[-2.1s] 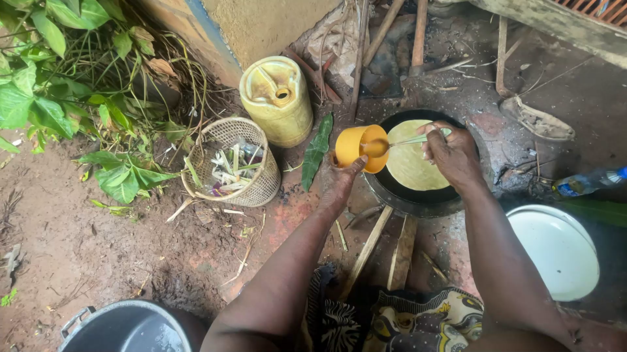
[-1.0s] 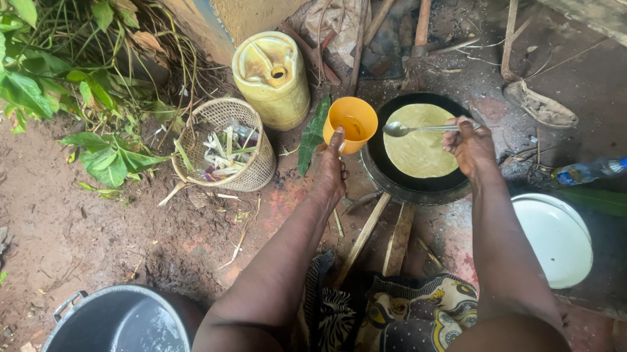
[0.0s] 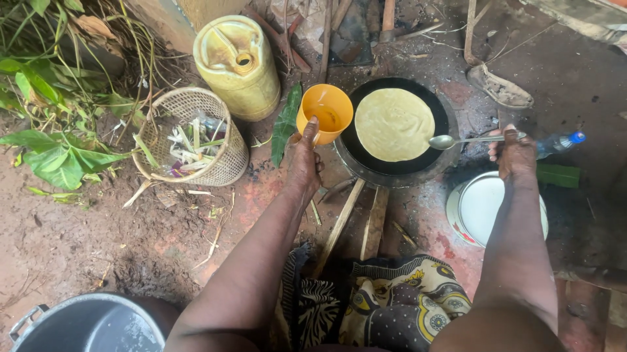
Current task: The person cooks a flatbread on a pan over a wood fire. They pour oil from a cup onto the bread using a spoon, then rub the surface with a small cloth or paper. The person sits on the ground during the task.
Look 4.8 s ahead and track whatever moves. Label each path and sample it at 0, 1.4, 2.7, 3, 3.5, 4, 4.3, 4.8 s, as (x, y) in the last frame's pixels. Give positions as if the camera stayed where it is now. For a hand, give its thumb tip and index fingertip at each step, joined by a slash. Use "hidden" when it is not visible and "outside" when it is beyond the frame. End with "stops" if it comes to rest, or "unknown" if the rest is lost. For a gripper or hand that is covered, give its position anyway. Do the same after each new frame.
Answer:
orange plastic cup: (324, 113) (313, 111) (340, 118) (337, 114) (326, 111) stops
metal spoon: (475, 139) (390, 106) (385, 112) (389, 109) (423, 96) (412, 116) (412, 111) (383, 127)
left hand: (312, 119)/(310, 134) (308, 115)/(303, 129) (353, 129)/(332, 123) (336, 121)/(322, 127) (317, 117)/(312, 125) (320, 118)/(312, 129) stops
right hand: (507, 123)/(492, 133) (410, 101)/(402, 100) (411, 96)/(399, 99) (422, 96)/(411, 96) (450, 100)/(452, 96) (435, 130)/(435, 130) (424, 123)/(424, 128) (401, 135)/(400, 137)

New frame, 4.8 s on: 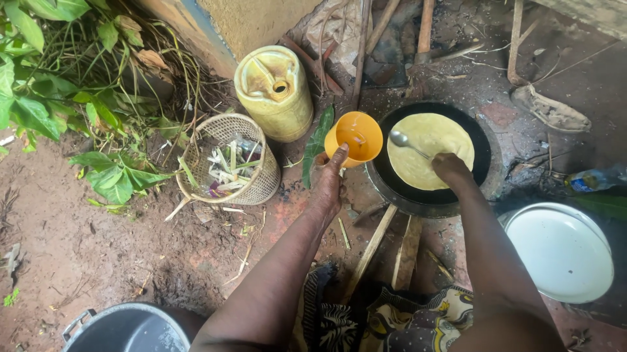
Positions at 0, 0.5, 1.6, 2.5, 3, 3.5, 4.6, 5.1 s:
orange plastic cup: (354, 139) (359, 139) (384, 159) (375, 151) (374, 150) stops
metal spoon: (415, 149) (442, 147) (487, 147) (476, 145) (484, 143) (450, 161) (458, 173) (428, 155)
left hand: (347, 145)/(338, 154) (354, 146)/(345, 154) (384, 165)/(364, 158) (371, 153)/(360, 164) (371, 156)/(357, 162) stops
right hand: (434, 158)/(433, 160) (460, 161)/(457, 163) (520, 145)/(526, 143) (509, 149)/(508, 153) (509, 155)/(512, 163) (473, 172)/(471, 176) (481, 180)/(479, 192) (447, 166)/(444, 168)

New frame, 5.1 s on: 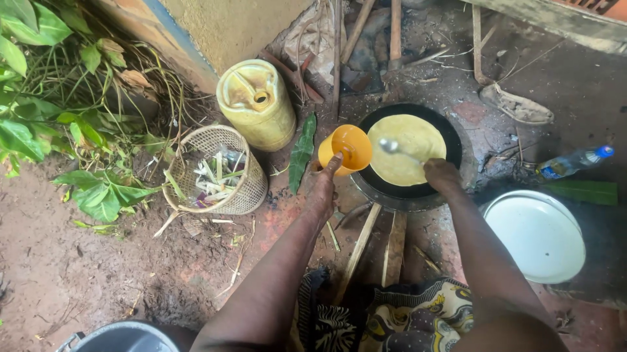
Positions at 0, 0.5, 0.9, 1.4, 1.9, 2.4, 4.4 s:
metal spoon: (406, 154) (400, 142) (445, 150) (452, 168) (424, 178) (397, 169) (401, 146)
right hand: (423, 164)/(422, 166) (412, 155)/(412, 161) (455, 171)/(458, 178) (476, 179)/(474, 180) (449, 187)/(447, 185) (421, 173)/(421, 169) (419, 156)/(410, 153)

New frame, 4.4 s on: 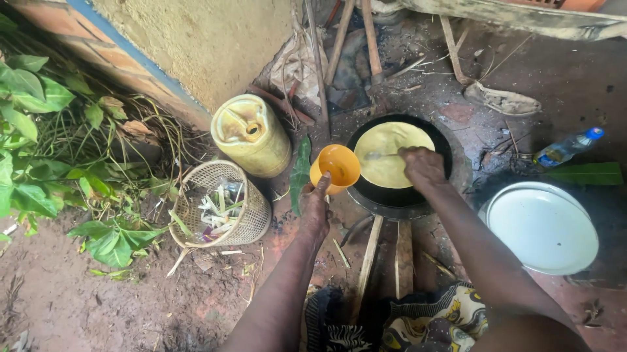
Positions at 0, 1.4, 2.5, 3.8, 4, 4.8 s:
orange plastic cup: (335, 168) (344, 174) (317, 164) (324, 164) (325, 163) (338, 167)
metal spoon: (388, 155) (400, 122) (344, 151) (353, 156) (354, 156) (358, 172)
left hand: (329, 172)/(322, 181) (331, 175)/(330, 187) (305, 170)/(312, 178) (312, 168)/(316, 181) (313, 168)/(317, 180) (335, 174)/(327, 183)
right hand: (407, 163)/(397, 160) (444, 131)/(428, 119) (392, 183)/(390, 176) (425, 141)/(436, 138) (436, 151)/(450, 140) (382, 172)/(375, 167)

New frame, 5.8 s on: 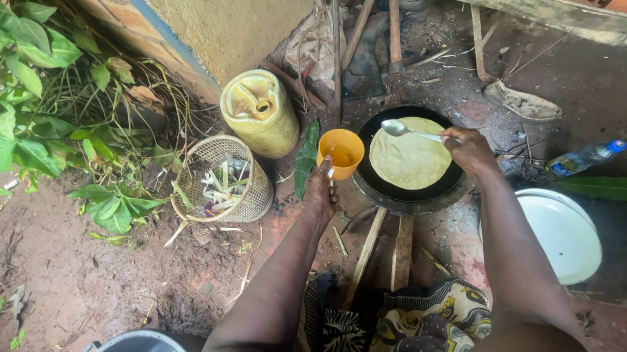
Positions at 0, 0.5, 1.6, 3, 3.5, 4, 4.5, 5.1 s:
orange plastic cup: (340, 154) (339, 154) (341, 157) (351, 156) (348, 156) (345, 154) (348, 156) (356, 166)
metal spoon: (419, 134) (402, 150) (418, 147) (402, 144) (430, 152) (420, 146) (421, 154) (426, 150)
round flatbread: (410, 153) (410, 153) (405, 152) (404, 151) (404, 151) (396, 153) (402, 154) (402, 154)
left hand: (333, 154)/(330, 169) (331, 157)/(324, 170) (334, 161)/(325, 172) (344, 160)/(336, 170) (338, 159)/(334, 169) (338, 161)/(329, 170) (339, 161)/(332, 171) (355, 171)/(340, 168)
right hand: (444, 141)/(436, 137) (423, 158)/(418, 158) (434, 160)/(434, 163) (439, 146)/(428, 148) (449, 159)/(447, 163) (440, 165)/(445, 163) (434, 167)/(435, 171) (457, 156)/(455, 155)

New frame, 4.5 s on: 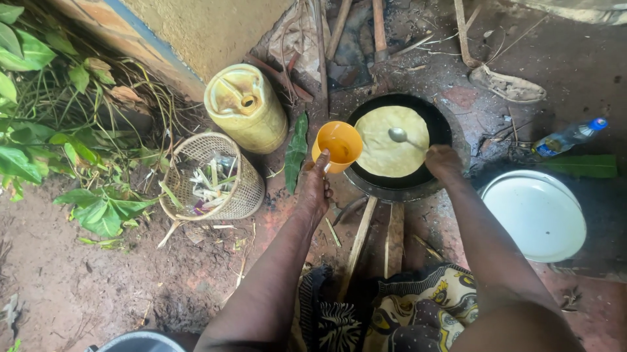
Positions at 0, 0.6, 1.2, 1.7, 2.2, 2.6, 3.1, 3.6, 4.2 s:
orange plastic cup: (337, 147) (346, 157) (344, 154) (336, 150) (339, 153) (341, 152) (340, 154) (340, 153) (356, 160)
metal spoon: (411, 143) (414, 137) (392, 148) (396, 159) (389, 158) (398, 163) (422, 155) (433, 148) (393, 157)
left hand: (328, 152)/(322, 163) (345, 161)/(331, 159) (341, 156)/(330, 164) (330, 153)/(322, 164) (332, 156)/(324, 165) (334, 155)/(326, 165) (334, 157)/(323, 167) (333, 156)/(325, 166) (360, 163)/(343, 162)
right hand: (424, 154)/(426, 158) (445, 141)/(443, 141) (423, 146)/(417, 147) (423, 159)/(420, 164) (412, 160)/(411, 157) (426, 166)/(422, 175) (445, 164)/(441, 172) (455, 154)/(455, 157) (424, 161)/(422, 169)

